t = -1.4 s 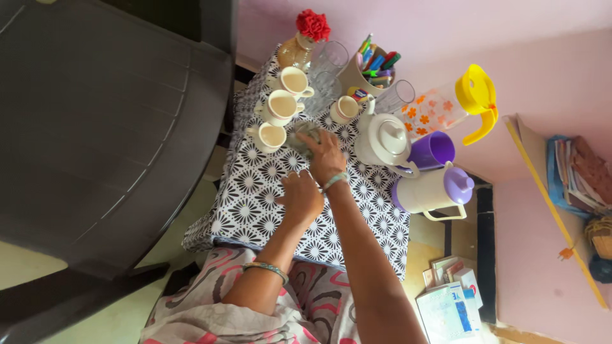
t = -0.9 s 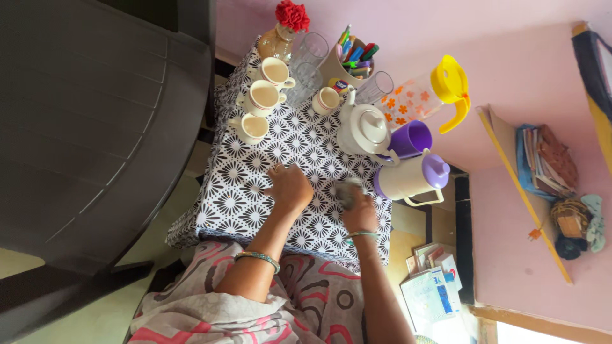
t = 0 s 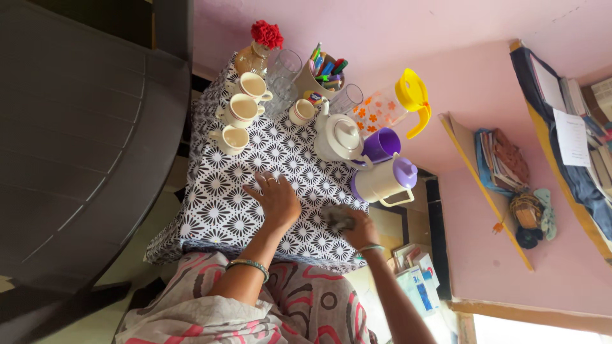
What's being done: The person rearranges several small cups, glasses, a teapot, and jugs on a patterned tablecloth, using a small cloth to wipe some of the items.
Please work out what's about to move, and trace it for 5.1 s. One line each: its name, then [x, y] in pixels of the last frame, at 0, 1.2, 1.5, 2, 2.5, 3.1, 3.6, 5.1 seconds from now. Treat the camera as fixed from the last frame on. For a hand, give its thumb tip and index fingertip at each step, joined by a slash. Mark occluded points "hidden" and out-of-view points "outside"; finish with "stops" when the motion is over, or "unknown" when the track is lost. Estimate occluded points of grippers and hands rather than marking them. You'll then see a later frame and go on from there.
small grey-green cloth: [337, 220] [297, 224] [296, 225] [299, 211] [316, 223] [309, 230] [303, 235] [307, 212]
cream jug with lavender lid: [384, 181] [360, 173] [304, 139] [294, 130] stops
purple plastic mug: [382, 145] [382, 145] [382, 145] [382, 145] [390, 160] [262, 173] [236, 159] [236, 159]
white teapot: [338, 139] [338, 139] [338, 139] [338, 139] [338, 139] [338, 139] [338, 139] [377, 235]
left hand: [294, 199]/[281, 175] [303, 210]/[296, 207] [301, 209]/[292, 202] [304, 202]/[296, 188] [324, 214]/[319, 206] [317, 218]/[313, 204] [317, 216]/[312, 203] [315, 204]/[306, 195]
right hand: [346, 229]/[347, 211] [385, 194]/[378, 188] [321, 149]/[317, 148] [308, 160]/[317, 143] [386, 173]/[394, 171] [272, 196]/[277, 183] [280, 176]/[281, 158] [399, 262]/[394, 260]

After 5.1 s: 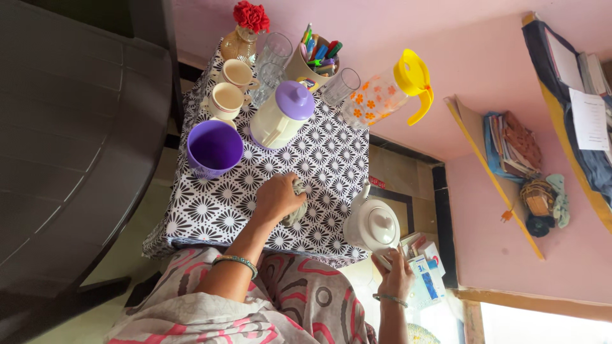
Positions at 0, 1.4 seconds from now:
right hand: [395, 252]/[390, 250] [283, 120]/[311, 93]

